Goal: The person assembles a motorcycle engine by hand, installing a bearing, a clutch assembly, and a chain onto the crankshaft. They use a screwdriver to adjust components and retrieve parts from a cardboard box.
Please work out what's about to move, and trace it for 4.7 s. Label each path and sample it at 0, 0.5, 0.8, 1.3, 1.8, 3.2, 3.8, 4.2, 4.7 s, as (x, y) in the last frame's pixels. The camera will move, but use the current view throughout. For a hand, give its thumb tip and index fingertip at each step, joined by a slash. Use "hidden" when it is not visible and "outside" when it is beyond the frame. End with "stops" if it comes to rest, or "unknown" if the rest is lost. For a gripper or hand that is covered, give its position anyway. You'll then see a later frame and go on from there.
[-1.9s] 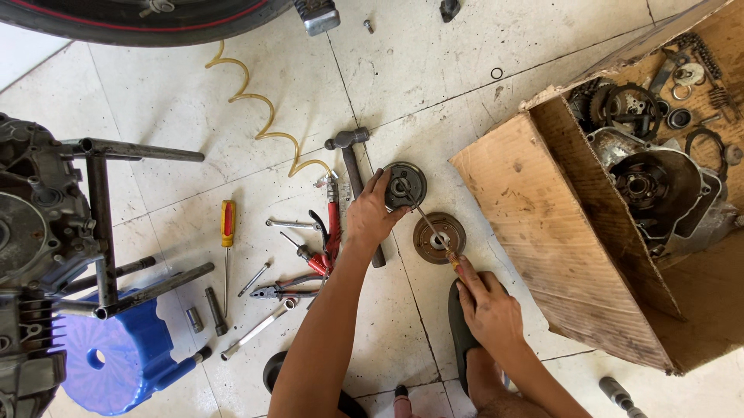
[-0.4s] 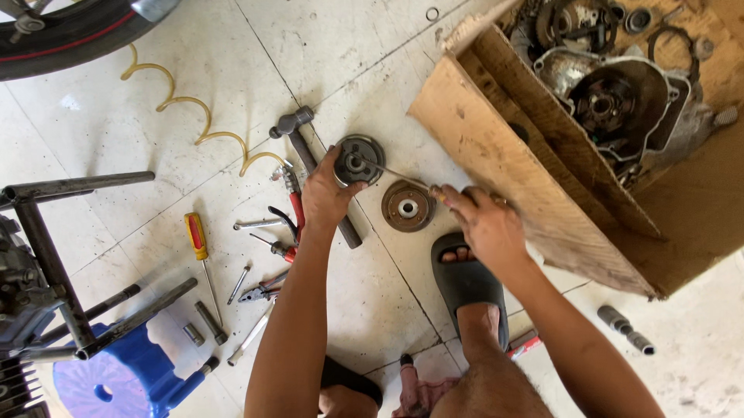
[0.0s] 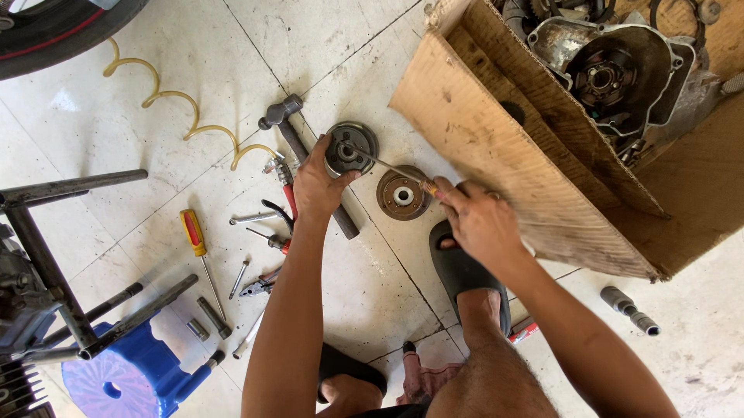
long screwdriver with red and yellow handle: (409, 178) (402, 187) (404, 169) (398, 172) (392, 160) (390, 178) (402, 160) (402, 161) (401, 166)
left hand: (359, 177)/(329, 141) (356, 178)/(337, 155) (356, 181)/(341, 160) (359, 178)/(336, 153) (358, 175)/(337, 152) (351, 177)/(335, 150) (352, 177)/(335, 152) (353, 177)/(336, 151) (306, 180)/(296, 163)
right hand: (446, 213)/(436, 190) (430, 230)/(425, 204) (433, 233)/(431, 180) (436, 249)/(423, 189) (434, 183)/(411, 171) (431, 220)/(418, 194) (441, 193)/(424, 171) (442, 194)/(428, 173) (438, 197)/(424, 177)

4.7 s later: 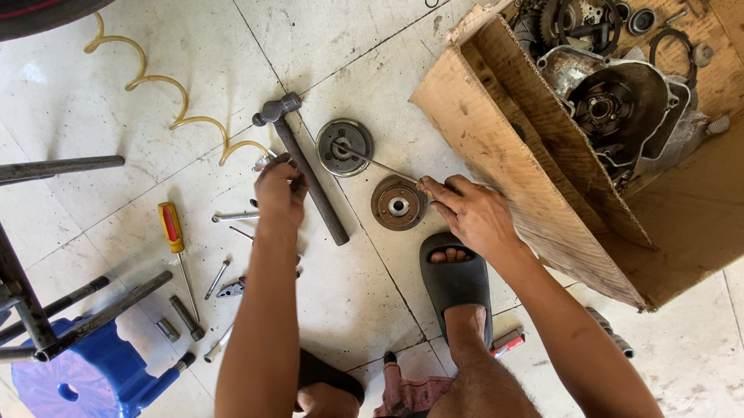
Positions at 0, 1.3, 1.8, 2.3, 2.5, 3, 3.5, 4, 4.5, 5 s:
long screwdriver with red and yellow handle: (402, 175) (391, 183) (390, 184) (393, 185) (394, 185) (396, 186) (402, 189) (439, 145) (425, 146) (424, 135)
left hand: (301, 180)/(291, 161) (332, 153)/(333, 150) (331, 147)/(327, 149) (340, 140)/(334, 147) (337, 140)/(332, 146) (339, 143)/(336, 147) (323, 152)/(323, 157) (314, 167)/(313, 161) (361, 176)/(318, 134) (364, 172)/(323, 131)
right hand: (436, 210)/(425, 189) (425, 224)/(418, 195) (426, 222)/(422, 199) (426, 224)/(421, 199) (427, 223)/(421, 197) (426, 223)/(421, 196) (431, 243)/(435, 204) (448, 200)/(455, 170) (418, 202)/(419, 169) (363, 180)/(354, 121)

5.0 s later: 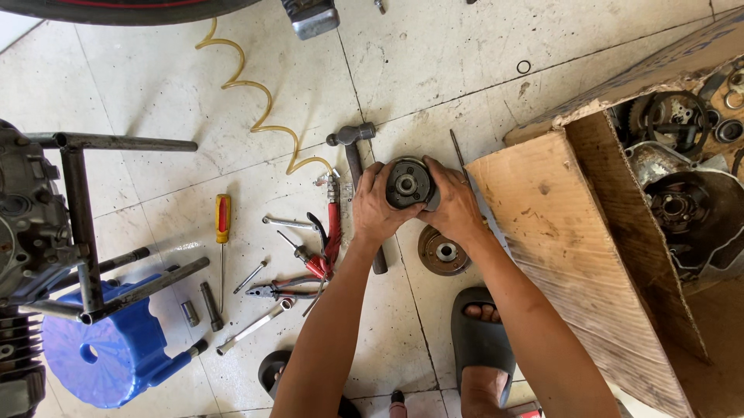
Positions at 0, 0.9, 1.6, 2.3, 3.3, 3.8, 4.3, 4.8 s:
round dark metal flywheel clutch assembly: (408, 185) (414, 208) outside outside outside outside outside outside
motorcycle engine on metal stand: (26, 244) (26, 244) (26, 244) (26, 244) outside outside stops
left hand: (424, 211)/(395, 164) (419, 242)/(393, 187) unknown
right hand: (419, 216)/(426, 161) (424, 264)/(445, 182) unknown

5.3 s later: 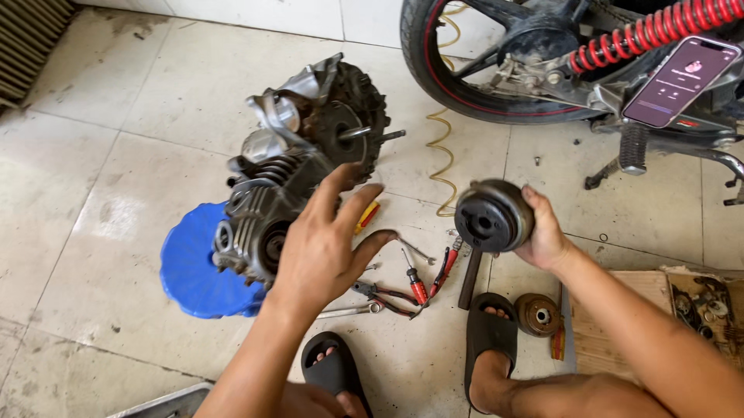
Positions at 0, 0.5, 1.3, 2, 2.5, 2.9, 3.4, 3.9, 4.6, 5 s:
round dark metal flywheel clutch assembly: (493, 216) (527, 260) (514, 262) stops
cardboard box of engine parts: (663, 331) (663, 331) (663, 331) outside outside outside outside outside stops
brown toothed sprocket gear: hidden hidden (682, 310) (682, 310) (682, 310) (646, 360) outside (713, 408) (677, 386) (693, 416)
small metal chain loop: hidden hidden outside outside outside outside outside outside (741, 380) (719, 376)
left hand: (393, 242)/(381, 193) (440, 272)/(439, 228) (375, 270)/(382, 225) (605, 359)/(616, 337) (622, 387)/(650, 390) (622, 389)/(647, 391) (672, 394)/(684, 386) (678, 395)/(670, 387) (682, 389)/(657, 378) outside/(670, 408)
right hand: (528, 185)/(481, 198) (522, 265)/(536, 242) (489, 276)/(508, 245) (623, 404)/(626, 393) outside (652, 352)/(650, 344) outside/(733, 417) outside (709, 392)/(707, 384) (708, 387)/(706, 374)

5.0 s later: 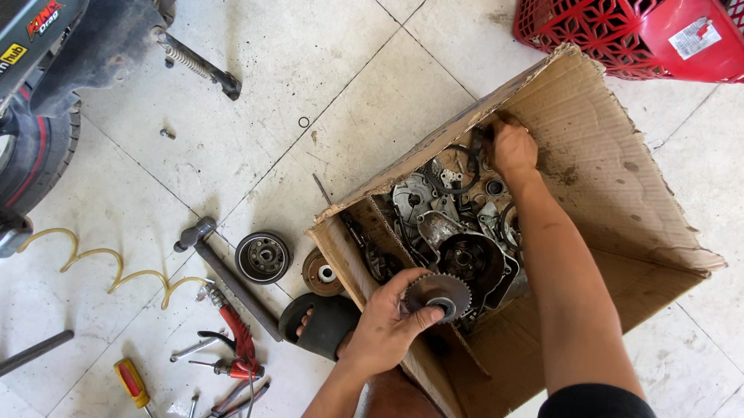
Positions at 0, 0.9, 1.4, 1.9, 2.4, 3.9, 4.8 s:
brown toothed sprocket gear: (437, 300) (398, 272) (267, 360) (243, 373) (248, 403) outside outside
small metal chain loop: (486, 134) (490, 191) outside outside outside outside outside
left hand: (442, 315)/(437, 282) (396, 295)/(379, 256) outside/(228, 360) outside/(217, 371) outside/(235, 396) outside outside
right hand: (496, 140)/(488, 126) (505, 203)/(502, 178) (242, 416)/(192, 404) (196, 409)/(166, 388) (184, 404)/(155, 393) outside outside

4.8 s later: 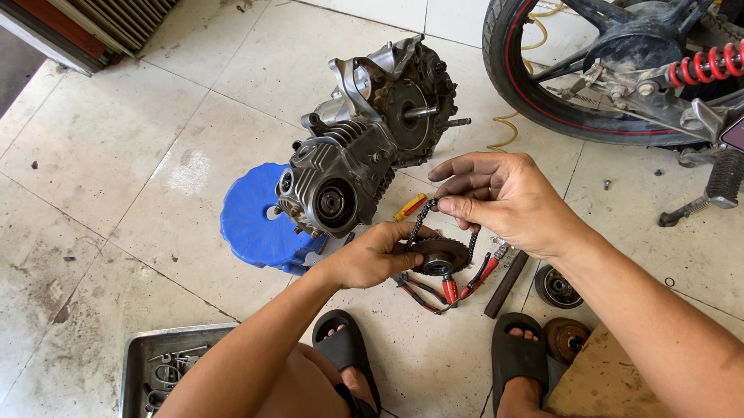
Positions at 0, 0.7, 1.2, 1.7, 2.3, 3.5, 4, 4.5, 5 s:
brown toothed sprocket gear: (437, 255) (446, 178) (443, 164) (404, 138) (394, 126) (392, 124) (388, 126) (388, 126) (394, 127)
small metal chain loop: (442, 226) (434, 163) (427, 149) (390, 127) (378, 113) (367, 107) (357, 102) (360, 100) (367, 118)
motorcycle engine on metal stand: (366, 139) (370, 135) (357, 136) (317, 134) stops
left hand: (427, 261)/(446, 247) (340, 173)/(286, 151) (294, 205)/(281, 158) (294, 176)/(261, 130) (391, 90)/(382, 58) (352, 99)/(352, 85) (337, 99)/(326, 74) (341, 100)/(330, 85) (350, 118)/(342, 98)
right hand: (440, 211)/(432, 182) (448, 160)/(430, 151) (462, 126)/(428, 122) (412, 97)/(392, 103) (382, 70)/(370, 55) (406, 150)/(398, 125) (397, 150)/(395, 119) (397, 147)/(394, 120) (409, 147)/(402, 132)

